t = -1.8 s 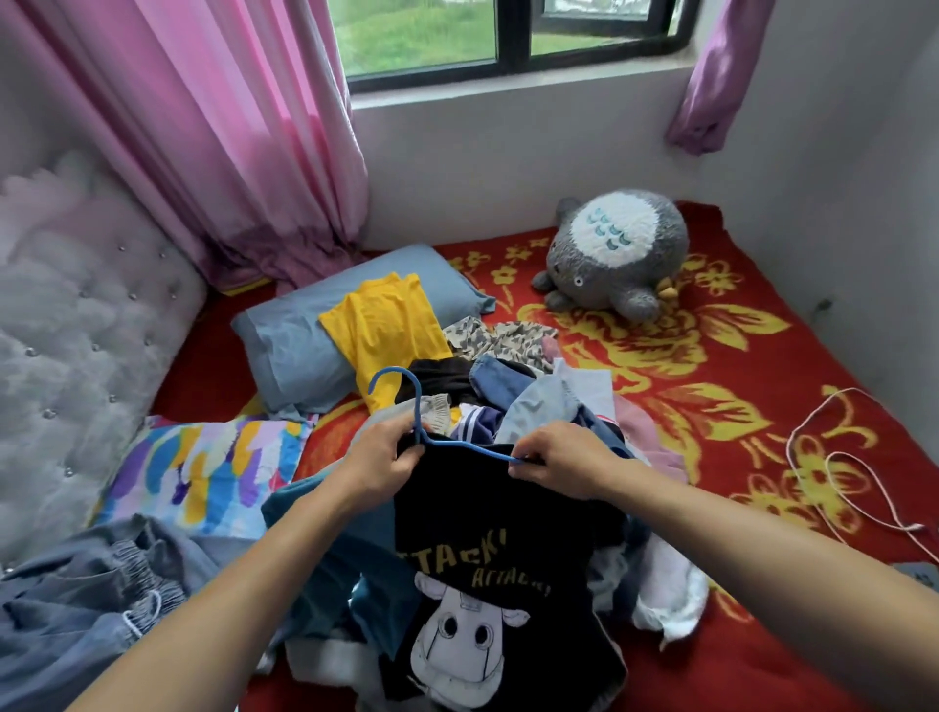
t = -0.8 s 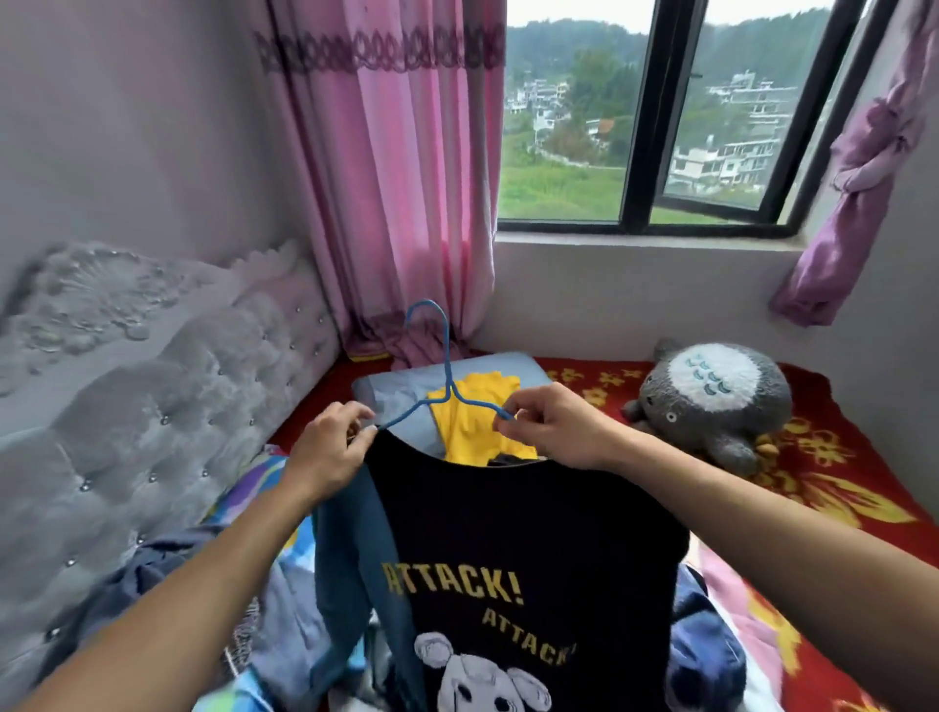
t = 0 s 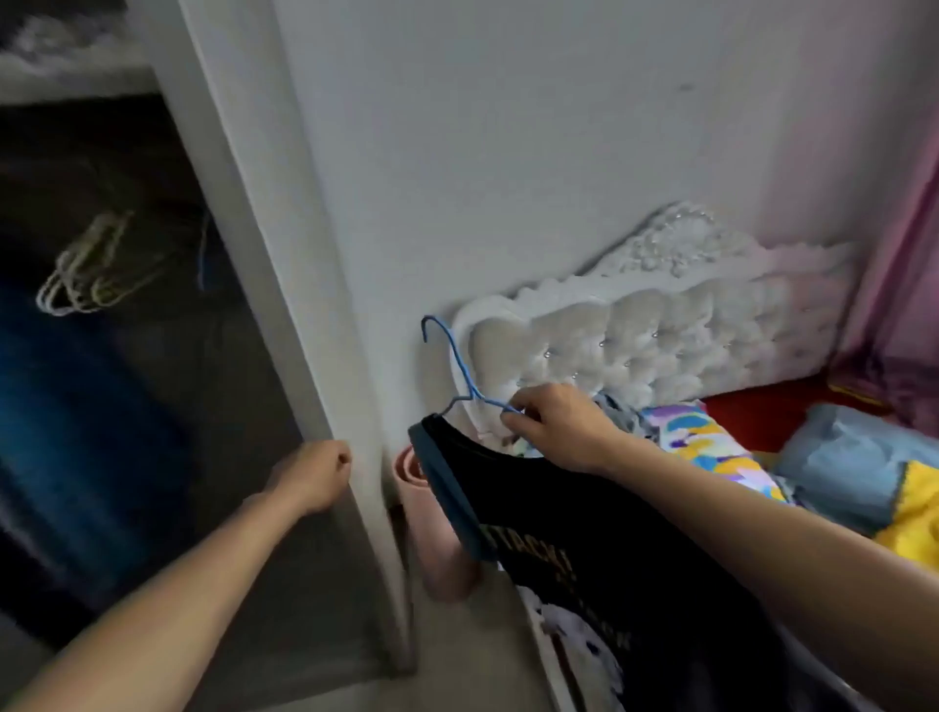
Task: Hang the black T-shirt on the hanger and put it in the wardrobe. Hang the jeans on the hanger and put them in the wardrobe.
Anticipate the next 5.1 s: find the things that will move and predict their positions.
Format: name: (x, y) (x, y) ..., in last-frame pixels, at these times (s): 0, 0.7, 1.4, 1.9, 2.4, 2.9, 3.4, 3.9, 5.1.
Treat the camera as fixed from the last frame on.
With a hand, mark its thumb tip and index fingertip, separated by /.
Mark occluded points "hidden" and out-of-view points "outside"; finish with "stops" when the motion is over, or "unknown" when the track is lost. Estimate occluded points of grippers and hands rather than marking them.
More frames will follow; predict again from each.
black T-shirt with blue sleeves: (602, 580) (270, 544) (156, 407) (113, 391) (104, 389) (104, 389) (104, 389) (104, 389) hidden
blue hanger: (475, 393) (73, 375) outside outside outside outside outside hidden hidden
light green hanger: hidden hidden (91, 214) (91, 214) (91, 214) (89, 204) (31, 241) (146, 430) outside
left hand: (347, 462)/(348, 470) outside outside outside outside (7, 272)/(13, 274) (11, 316)/(20, 318) (92, 439)/(97, 437) (592, 649)/(590, 643)
right hand: (500, 413)/(509, 426) (77, 394)/(96, 409) outside outside outside (79, 217)/(92, 213) (19, 255)/(36, 255) (133, 439)/(151, 439) outside

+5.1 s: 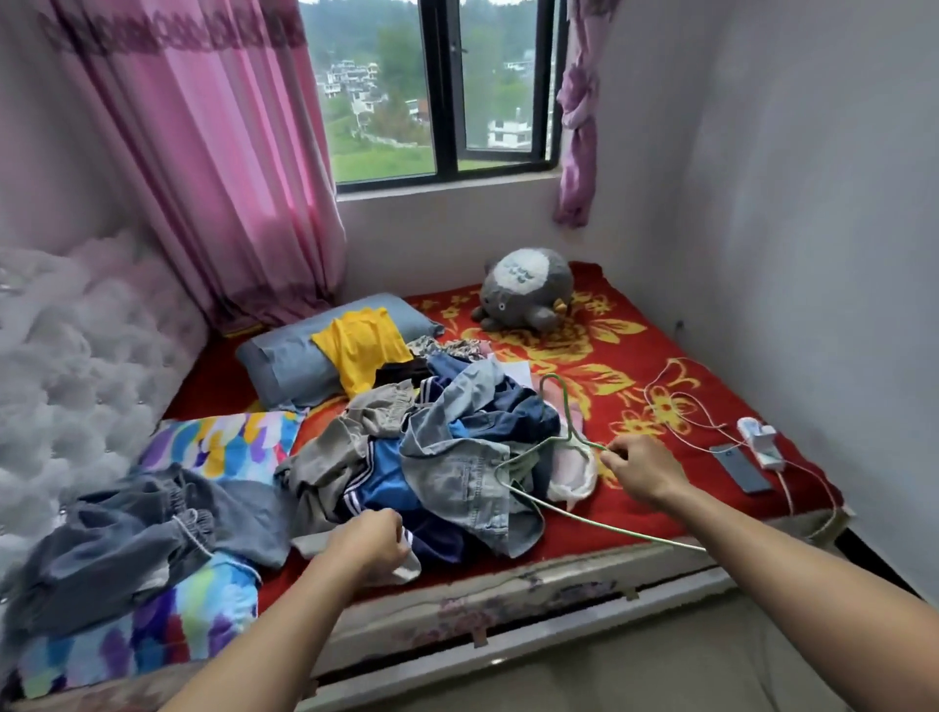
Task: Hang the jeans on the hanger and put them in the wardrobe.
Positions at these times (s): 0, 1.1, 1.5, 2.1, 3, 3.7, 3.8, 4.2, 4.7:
light green hanger: (571, 437) (530, 398) (527, 400) (527, 400) (527, 400) (527, 400) (527, 400) (527, 402) (523, 411)
light blue jeans: (462, 462) (462, 462) (458, 467) (444, 448) (424, 262) (452, 429) (455, 435) (463, 436) (461, 442)
left hand: (405, 541)/(398, 545) (495, 445)/(494, 431) (470, 445)/(474, 447) (394, 402)/(385, 417) (249, 126)/(265, 140) (373, 367)/(378, 370) (387, 370)/(392, 374) (417, 374)/(418, 383) (411, 378)/(418, 382)
right hand: (602, 455)/(609, 475) (549, 419)/(542, 417) (513, 487)/(507, 476) (526, 447)/(517, 446) (532, 106)/(518, 85) (531, 387)/(520, 388) (528, 404)/(527, 407) (520, 409)/(531, 399) (518, 416)/(525, 412)

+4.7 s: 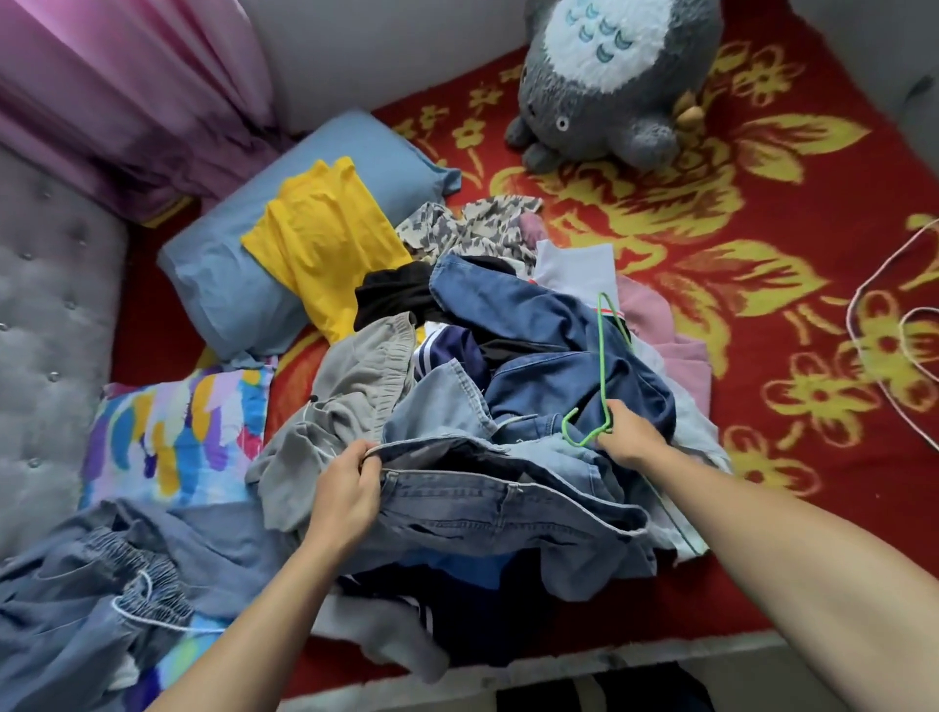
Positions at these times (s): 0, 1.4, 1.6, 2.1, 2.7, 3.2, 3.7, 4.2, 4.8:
light green hanger: (606, 423) (457, 444) (433, 447) (353, 458) (362, 448) (323, 394) (357, 282) (323, 301) (421, 279)
light blue jeans: (491, 506) (457, 532) (460, 543) (424, 535) (464, 538) (395, 557) (403, 556) (402, 618) (521, 579)
left hand: (370, 455)/(384, 468) (392, 446)/(387, 472) (400, 469)/(389, 479) (359, 471)/(310, 506) (358, 475)/(328, 526) (231, 415)/(199, 468) (143, 386)/(115, 458) (55, 463)/(107, 472) (117, 533)/(134, 504)
right hand: (596, 435)/(608, 413) (523, 441)/(543, 491) (541, 439)/(550, 460) (524, 595)/(523, 580) (592, 376)/(568, 366) (464, 410)/(504, 399) (538, 328)/(580, 341) (498, 375)/(592, 360) (606, 344)/(698, 338)

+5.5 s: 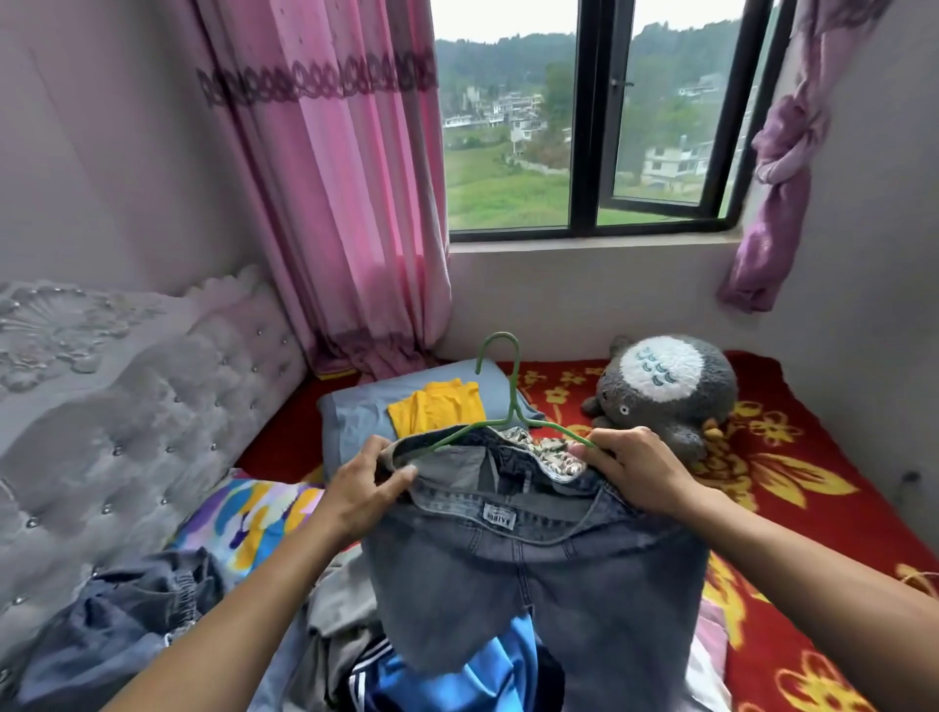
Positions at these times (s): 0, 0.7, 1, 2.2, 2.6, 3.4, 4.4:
light green hanger: (514, 420) (396, 387) (360, 393) (410, 419) (421, 427) (318, 357) hidden
light blue jeans: (536, 580) (447, 559) (417, 556) (430, 564) (424, 573) (399, 537) hidden
left hand: (413, 470)/(399, 463) (324, 450)/(309, 459) (296, 471)/(271, 483) (334, 475)/(307, 482) (331, 472)/(311, 471) (170, 461)/(189, 471) unknown
right hand: (574, 449)/(613, 467) (544, 415)/(545, 423) (532, 425)/(517, 416) (550, 445)/(562, 462) (537, 456)/(533, 466) (409, 380)/(439, 384) unknown

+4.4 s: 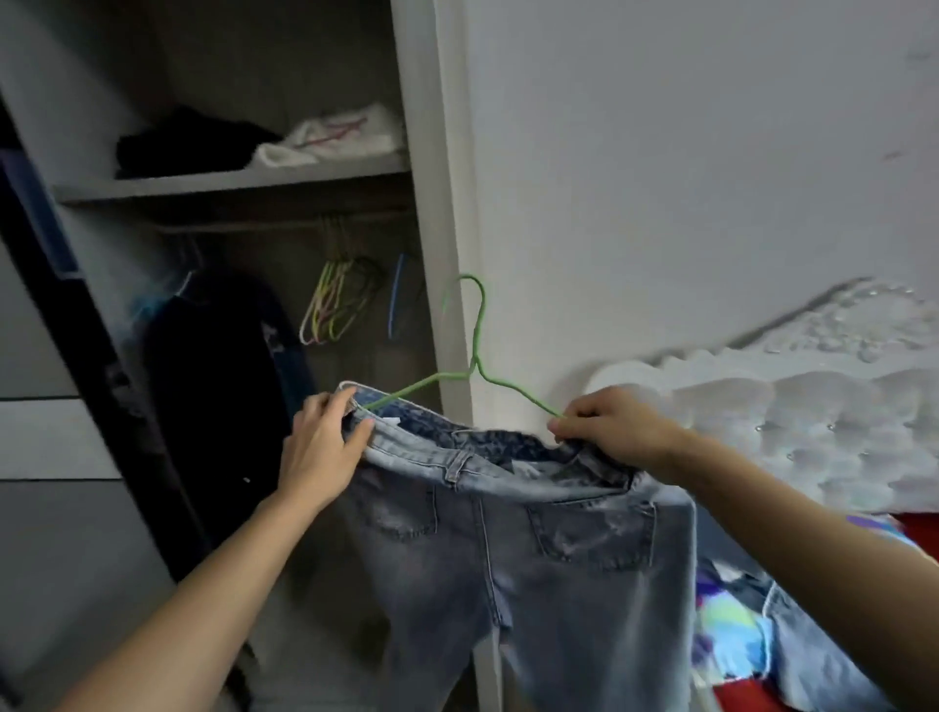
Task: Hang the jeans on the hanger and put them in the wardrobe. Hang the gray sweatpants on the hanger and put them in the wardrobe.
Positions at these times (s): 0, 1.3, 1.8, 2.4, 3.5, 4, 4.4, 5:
light green hanger: (475, 370) (207, 261) (180, 267) (180, 267) hidden hidden hidden hidden
light blue jeans: (514, 558) (205, 351) (164, 355) (164, 355) hidden hidden hidden hidden
pale pink hanger: hidden (321, 262) (321, 262) (311, 253) (491, 683) outside outside outside
left hand: (369, 418)/(351, 388) (137, 333)/(136, 328) (158, 295)/(164, 293) (252, 319)/(255, 319) (394, 584)/(403, 578) outside outside outside
right hand: (548, 424)/(568, 449) (207, 269)/(212, 274) (218, 273)/(227, 280) (315, 267)/(318, 253) (468, 709)/outside outside unknown

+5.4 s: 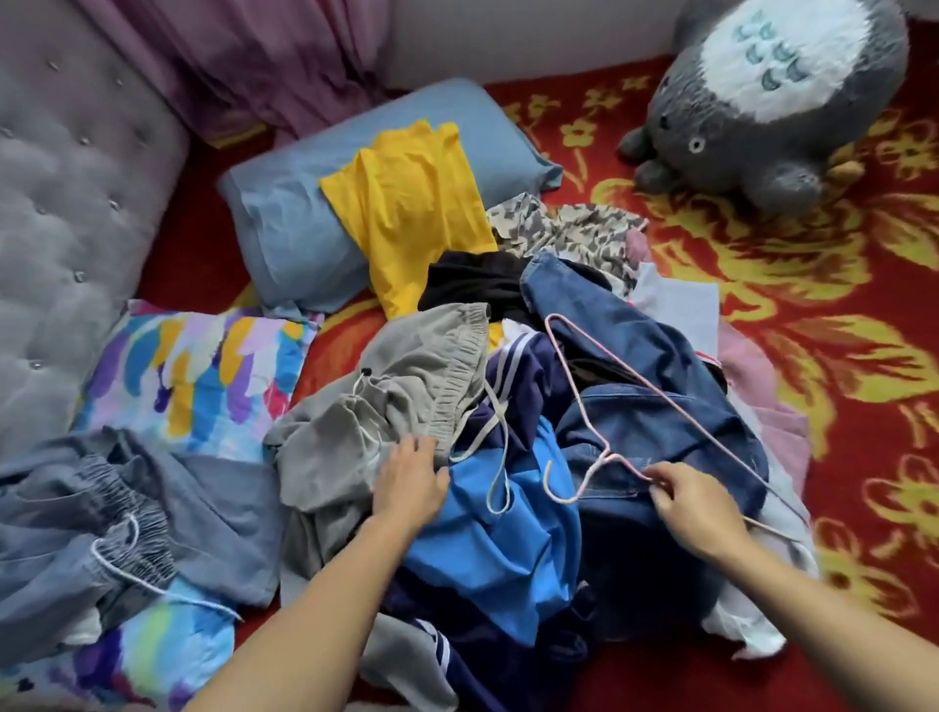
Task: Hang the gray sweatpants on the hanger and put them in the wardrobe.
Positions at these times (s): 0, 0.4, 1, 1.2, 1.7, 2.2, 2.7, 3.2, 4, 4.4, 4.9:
pale pink hanger: (607, 455) (604, 455) (626, 450) (626, 450) (626, 450) (626, 450) (626, 450) (626, 450) (626, 450) (591, 443) (666, 482)
gray sweatpants: (374, 418) (375, 426) (291, 544) (274, 583) outside hidden hidden outside (477, 658) (478, 643) (483, 627)
left hand: (446, 465)/(433, 442) (437, 464)/(432, 450) outside outside unknown
right hand: (653, 492)/(640, 480) (599, 472)/(584, 460) (344, 620)/(370, 578) (326, 673)/(357, 634) outside unknown

